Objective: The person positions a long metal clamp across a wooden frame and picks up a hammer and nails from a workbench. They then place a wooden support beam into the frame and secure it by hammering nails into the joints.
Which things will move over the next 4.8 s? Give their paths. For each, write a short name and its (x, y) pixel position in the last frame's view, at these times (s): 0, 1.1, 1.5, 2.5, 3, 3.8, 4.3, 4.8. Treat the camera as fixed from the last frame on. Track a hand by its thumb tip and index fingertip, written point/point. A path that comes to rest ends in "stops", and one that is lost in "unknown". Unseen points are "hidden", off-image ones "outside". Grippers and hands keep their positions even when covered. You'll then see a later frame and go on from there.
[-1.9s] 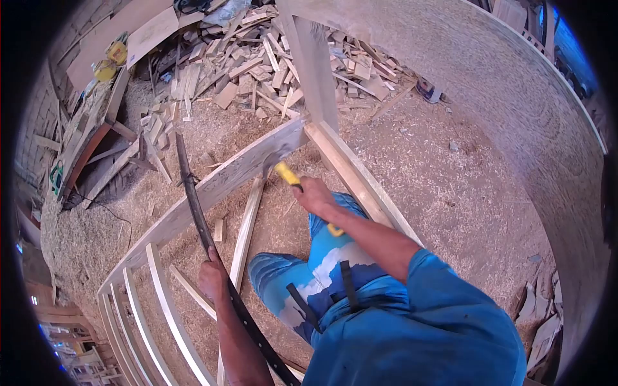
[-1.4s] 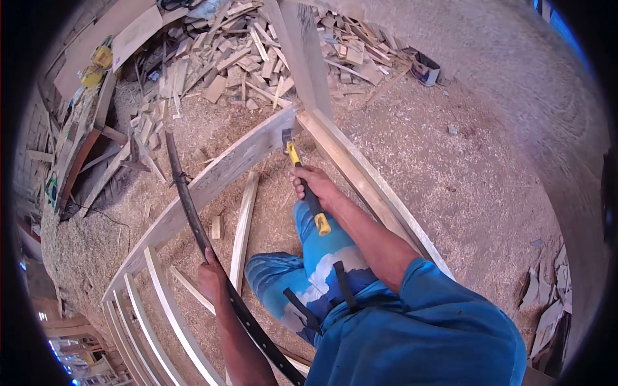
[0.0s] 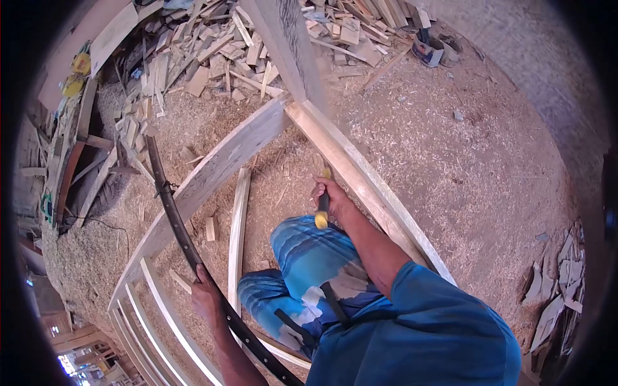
yellow and black claw hammer: (325, 176) (238, 190) (258, 174) (252, 89) (233, 74) (272, 47) (260, 57) (261, 67)
bunch of metal nails: hidden hidden hidden hidden (166, 92) (251, 100) hidden hidden
left hand: (201, 265)/(206, 287) (197, 267)/(207, 287) (194, 267)/(204, 286) (161, 236)/(167, 241) (162, 92)/(177, 86) (258, 92)/(260, 96) (276, 99)/(280, 102) (275, 95)/(281, 98)
right hand: (314, 176)/(319, 181) (257, 212)/(249, 185) (264, 192)/(270, 175) (248, 92)/(256, 97) (228, 74)/(236, 78) (273, 41)/(281, 39) (264, 50)/(265, 51) (267, 58)/(264, 63)

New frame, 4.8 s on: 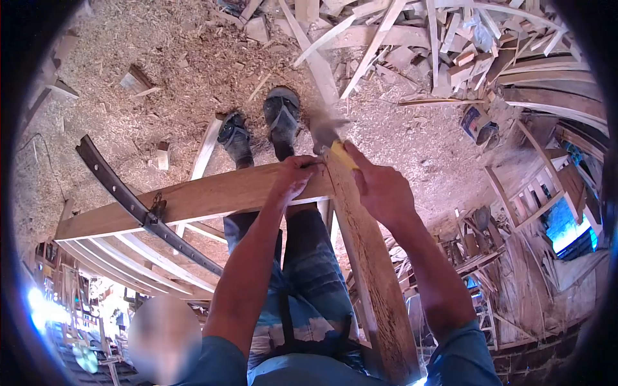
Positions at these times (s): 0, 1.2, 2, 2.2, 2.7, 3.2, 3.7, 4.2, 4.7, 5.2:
yellow and black claw hammer: (342, 156) (520, 35) (348, 145) outside (485, 11) (494, 45) (470, 65) (474, 75) (406, 116) (459, 48)
bunch of metal nails: hidden hidden hidden hidden (246, 172) (261, 178) (265, 177) (267, 177) (270, 175) hidden
left hand: (322, 167)/(325, 164) (311, 170)/(314, 163) (313, 175)/(318, 170) (303, 166)/(306, 155) (246, 165)/(249, 152) (261, 170)/(265, 158) (266, 170)/(274, 152) (272, 177)/(274, 168) (273, 165)/(278, 165) (267, 167)/(267, 163)
right hand: (360, 173)/(351, 143) (502, 63)/(521, 24) (360, 162)/(353, 130) (429, 50)/(442, 15) (432, 71)/(425, 69) (401, 104)/(409, 85) (399, 118)/(422, 82) (397, 124)/(413, 98) (383, 149)/(405, 118) (439, 75)/(430, 51)

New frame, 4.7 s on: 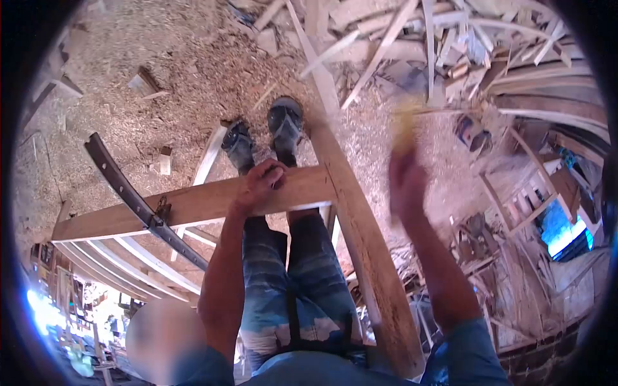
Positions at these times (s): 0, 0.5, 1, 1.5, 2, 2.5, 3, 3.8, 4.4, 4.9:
yellow and black claw hammer: (406, 125) (455, 67) (326, 162) (323, 163) (339, 172) (330, 146) (414, 37) (331, 151) (354, 131) (351, 131)
small flat wooden block: hidden hidden hidden hidden hidden hidden hidden hidden (253, 40) (266, 32)
left hand: (280, 171)/(285, 171) (273, 173)/(273, 170) (266, 180)/(261, 181) (262, 180)/(257, 179) (252, 185)/(248, 188) (237, 186)/(233, 192) (236, 185)/(233, 190) (238, 185)/(234, 189) (231, 167)/(230, 167) (280, 35)/(271, 45)
right hand: (385, 156)/(404, 128) (437, 91)/(430, 69) (337, 170)/(334, 160) (338, 163)/(340, 160) (353, 179)/(360, 173) (337, 163)/(345, 155) (377, 69)/(385, 69) (355, 181)/(344, 170) (342, 180)/(358, 148) (350, 165)/(362, 143)

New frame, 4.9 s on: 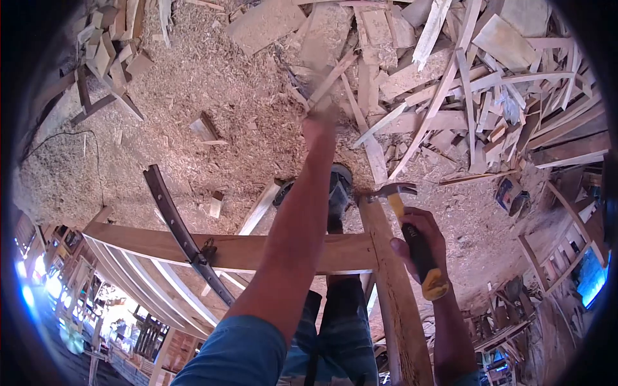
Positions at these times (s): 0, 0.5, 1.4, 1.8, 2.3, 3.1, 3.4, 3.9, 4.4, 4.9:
yellow and black claw hammer: (397, 207) (409, 211) (393, 234) (386, 230) (383, 228) (398, 210) (382, 228) (374, 231) (372, 229) (374, 225)
bunch of metal nails: hidden hidden hidden hidden (339, 261) (336, 259) (319, 258) (316, 259) (317, 259) (327, 263)
small flat wooden block: (323, 104) (314, 135) (356, 256) (362, 250) (360, 246) (358, 246) (343, 246) (340, 246) (339, 248) (347, 246)
left hand: (335, 104)/(326, 112) (303, 148)/(292, 152) (339, 257)/(340, 255) (351, 255)/(352, 248) (356, 274)/(350, 249) (348, 272)/(351, 247) (332, 274)/(334, 250) (330, 273)/(331, 249) (331, 275)/(333, 251) (344, 273)/(338, 247)
right hand: (393, 239)/(405, 219) (415, 232)/(424, 215) (404, 174)/(402, 195) (386, 172)/(391, 195) (378, 178)/(384, 197) (405, 150)/(401, 169) (370, 172)/(370, 193) (359, 176)/(364, 194) (367, 172)/(370, 187) (364, 126)/(363, 140)

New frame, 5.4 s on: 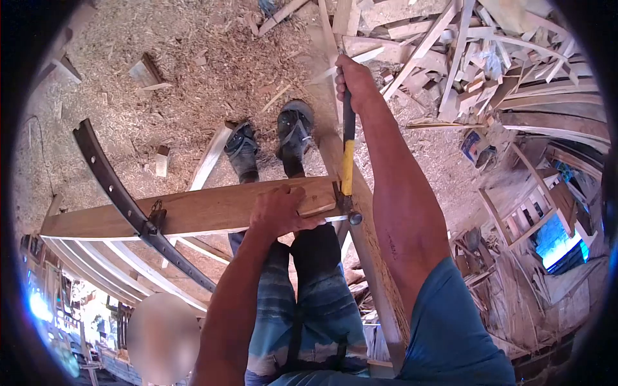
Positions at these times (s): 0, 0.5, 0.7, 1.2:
small flat wooden block: (318, 202) (317, 202) (318, 200) (333, 200)
left hand: (322, 224)/(299, 197) (322, 221)/(301, 198) (316, 219)/(305, 192) (330, 215)/(329, 185)
right hand: (335, 62)/(340, 71) (338, 66)/(345, 76) (354, 81)/(356, 90) (354, 92)/(353, 102)

